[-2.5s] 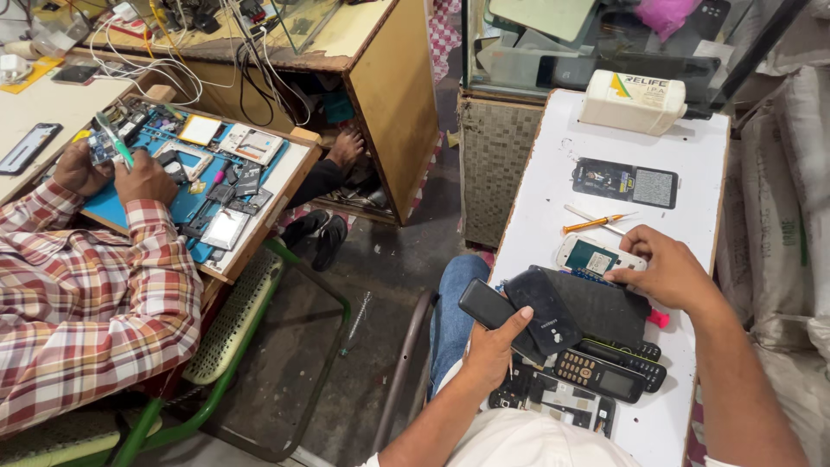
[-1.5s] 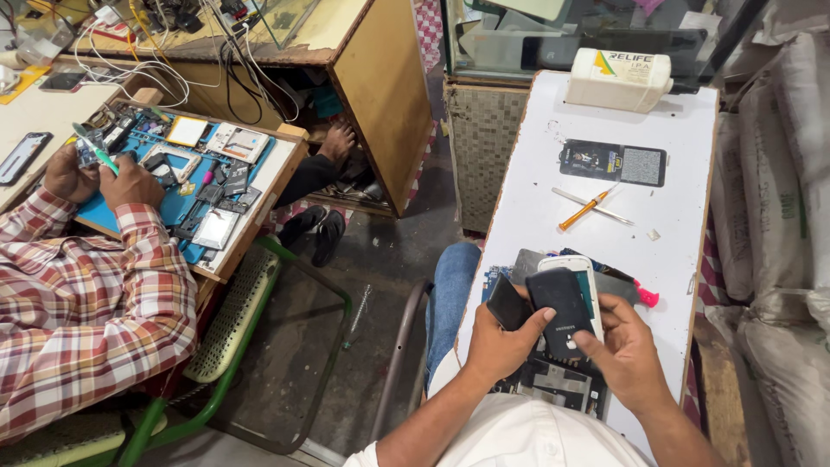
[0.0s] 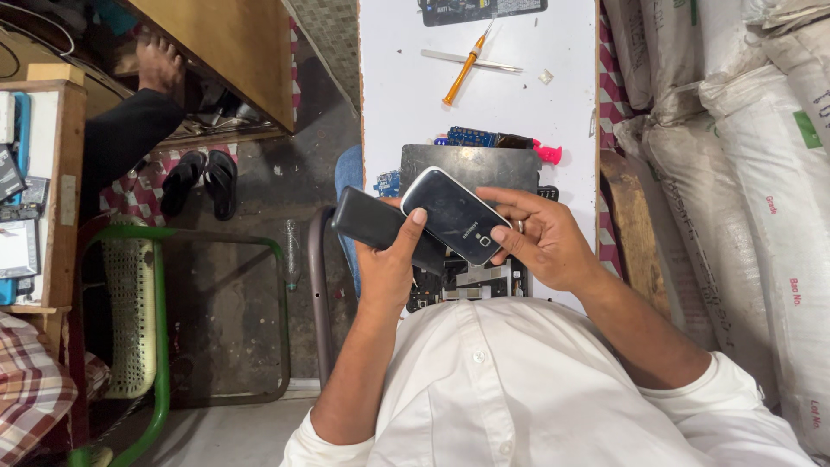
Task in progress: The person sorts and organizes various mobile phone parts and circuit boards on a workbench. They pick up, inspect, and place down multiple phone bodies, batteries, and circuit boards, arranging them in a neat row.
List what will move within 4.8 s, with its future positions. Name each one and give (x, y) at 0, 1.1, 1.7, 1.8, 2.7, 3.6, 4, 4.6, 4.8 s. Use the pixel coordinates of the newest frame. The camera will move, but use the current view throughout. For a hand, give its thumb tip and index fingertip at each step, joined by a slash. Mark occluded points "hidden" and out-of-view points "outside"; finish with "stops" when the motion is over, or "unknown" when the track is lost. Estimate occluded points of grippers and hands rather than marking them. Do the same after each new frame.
white-edged Samsung smartphone: (456, 217) (454, 243) (528, 128) (546, 99) (494, 110) stops
slim black phone casing: (380, 226) (386, 235) (395, 248) (388, 251) (415, 243) (354, 228) (352, 214) (363, 225) (352, 233)
thin bronze screwdriver: hidden hidden hidden hidden hidden (449, 233) (596, 169) (548, 192) (540, 201)
black sheet with gold print: (472, 169) (472, 169) (472, 169) (472, 169) (472, 169) (472, 169) (472, 169) (465, 211) (453, 214)
left hand: (418, 215)/(407, 208) (411, 229)/(413, 208) (380, 220)/(411, 218) (360, 215)/(400, 216) (424, 229)/(436, 218) (352, 223)/(366, 211) (386, 217)/(382, 202) (402, 223)/(391, 204) (396, 227)/(379, 214)
right hand: (495, 228)/(480, 190) (503, 263)/(465, 249) (554, 135)/(554, 103) (568, 98)/(566, 70) (458, 315)/(446, 274) (479, 250)/(460, 235) (574, 209)/(578, 199) (514, 215)/(524, 181) (511, 212)/(514, 198)

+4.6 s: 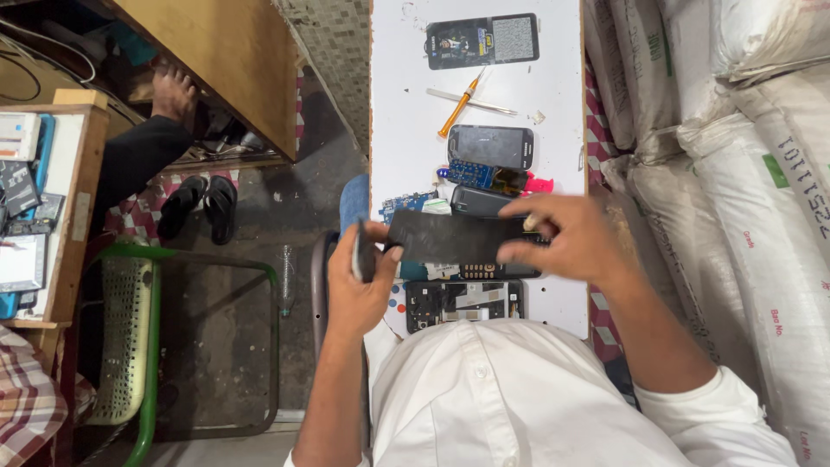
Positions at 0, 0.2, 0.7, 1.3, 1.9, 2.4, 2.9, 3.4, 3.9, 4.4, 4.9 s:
slim black phone casing: (363, 252) (354, 260) (347, 256) (327, 263) (387, 250) (393, 228) (385, 236) (346, 231) (298, 240) (322, 242) (328, 249)
thin bronze screwdriver: (534, 223) (527, 231) (511, 46) (513, 168) (547, 170) (558, 167) (560, 167) (531, 192) (499, 219) (522, 208) (470, 240)
black sheet with gold print: (460, 239) (448, 242) (472, 17) (472, 38) stops
narrow blue keypad circuit board: (485, 176) (485, 176) (485, 176) (470, 176) (482, 184) (496, 191) (500, 189) (482, 200) (432, 228) (456, 210) (417, 224)
wide blue and teal circuit boards: (407, 208) (407, 208) (407, 208) (407, 208) (407, 208) (359, 286) (366, 274) (368, 268) (332, 244) (371, 238) (375, 232)
left hand: (400, 250)/(390, 233) (394, 254)/(379, 242) (377, 250)/(374, 236) (339, 250)/(331, 234) (414, 262)/(374, 230) (411, 264)/(374, 214) (408, 259)/(368, 215) (385, 245)/(340, 208) (343, 233)/(301, 210) (365, 239)/(324, 212) (368, 238)/(334, 208)
right hand: (504, 244)/(512, 213) (501, 242)/(504, 229) (512, 44)/(507, 26) (497, 182)/(502, 169) (519, 177)/(518, 169) (527, 179)/(525, 174) (531, 181)/(527, 175) (514, 204)/(508, 187) (466, 248)/(457, 236) (481, 232)/(478, 199) (448, 268)/(431, 244)

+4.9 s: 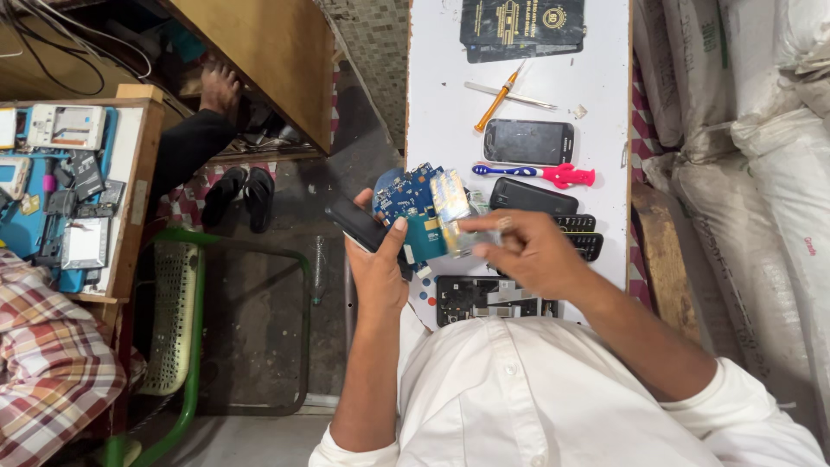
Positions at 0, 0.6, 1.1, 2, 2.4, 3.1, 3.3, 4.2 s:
slim black phone casing: (364, 231) (358, 243) (345, 244) (353, 204) (362, 231) (382, 242) (390, 246) (409, 246)
thin bronze screwdriver: (506, 227) (495, 205) (494, 191) hidden hidden hidden hidden hidden
narrow blue keypad circuit board: (453, 209) (427, 219) (416, 228) (458, 189) stops
wide blue and teal circuit boards: (412, 214) (405, 228) (394, 235) (432, 192) stops
crumpled glue tube: (480, 205) (481, 218) (498, 229) (629, 170) (603, 81) (548, 117) (550, 128) (516, 145)
left hand: (404, 222)/(371, 191) (387, 234)/(372, 206) (378, 239)/(360, 210) (382, 206)/(375, 191) (385, 228)/(379, 222) (395, 254)/(400, 219) (403, 249)/(412, 224) (409, 238)/(428, 205)
right hand: (482, 255)/(466, 230) (495, 222)/(473, 193) (491, 211)/(491, 188) (627, 146)/(624, 133) (589, 88)/(594, 62) (567, 119)/(585, 91) (574, 123)/(592, 102) (566, 144)/(573, 124)

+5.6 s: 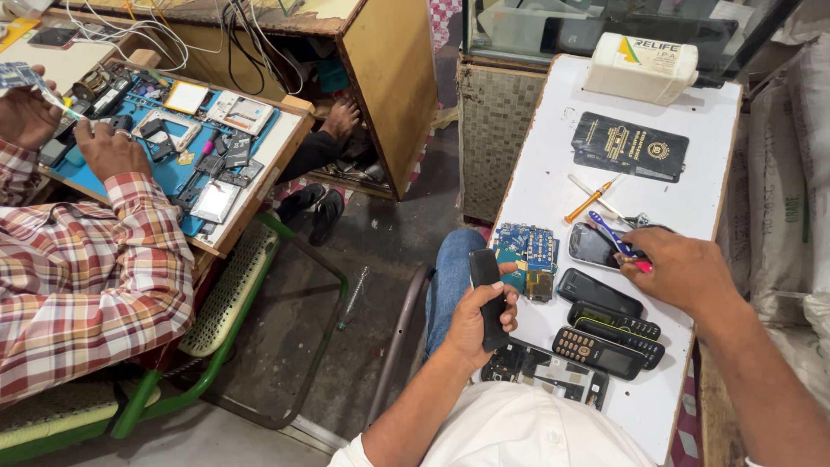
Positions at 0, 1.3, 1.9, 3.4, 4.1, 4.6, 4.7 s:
thin bronze screwdriver: hidden (673, 309) hidden hidden hidden (760, 336) (714, 315)
pink and blue toothbrush: (619, 243) (681, 293) (645, 302) (667, 326) (619, 383) (745, 315) (708, 295)
black phone with gold keypad: (598, 353) (598, 353) (598, 353) (598, 353) (588, 382) (675, 299) (654, 290)
black keypad phone with green trim: (616, 320) (616, 320) (616, 320) (598, 319) stops
right hand: (622, 267)/(625, 237) (650, 293)/(652, 287) (632, 314)/(643, 297) (629, 334)/(660, 320) (605, 410)/(621, 379) (693, 313)/(712, 304) (670, 303)/(688, 293)

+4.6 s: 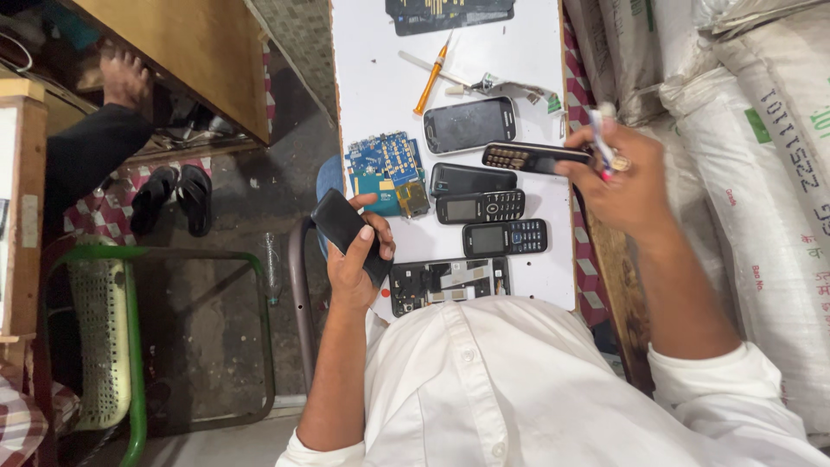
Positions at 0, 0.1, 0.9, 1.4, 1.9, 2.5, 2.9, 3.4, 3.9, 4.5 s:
thin bronze screwdriver: (617, 163) (575, 158) hidden hidden hidden hidden hidden hidden hidden outside
crumpled glue tube: (508, 88) (508, 88) (520, 86) outside outside outside outside stops
pink and blue toothbrush: (602, 145) (568, 138) (566, 74) outside outside outside outside outside outside (433, 18)
black phone with gold keypad: (534, 160) (516, 157) (478, 159) stops
right hand: (556, 165)/(570, 149) (535, 163)/(548, 145) (547, 88)/(560, 81) outside outside outside (465, 29)/outside outside (456, 18)/outside outside

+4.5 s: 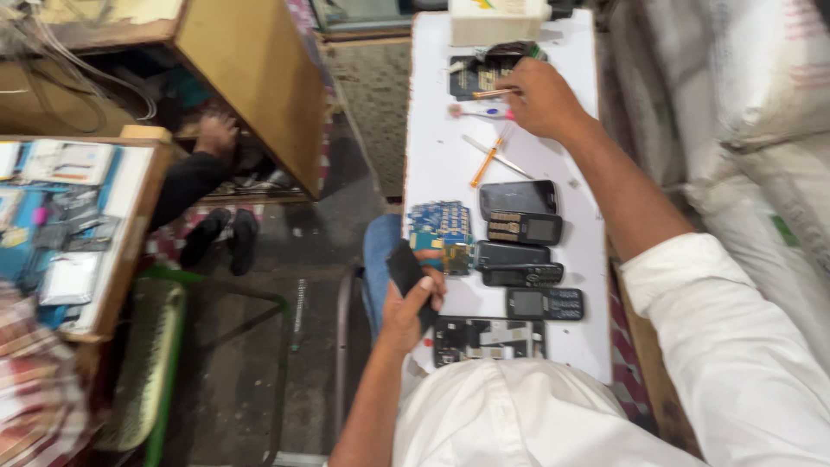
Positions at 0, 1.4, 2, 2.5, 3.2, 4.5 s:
orange screwdriver: (489, 157) (501, 136) (492, 160) (492, 165) (488, 144) (494, 168)
silver tweezers: (497, 157) (497, 157) (493, 167) (489, 171) (484, 149) (490, 173)
right hand: (510, 99)/(503, 90) (521, 145)/(522, 134) (514, 177)/(518, 170) (510, 178)/(513, 171) (505, 157)/(502, 143) (526, 182)/(528, 170)

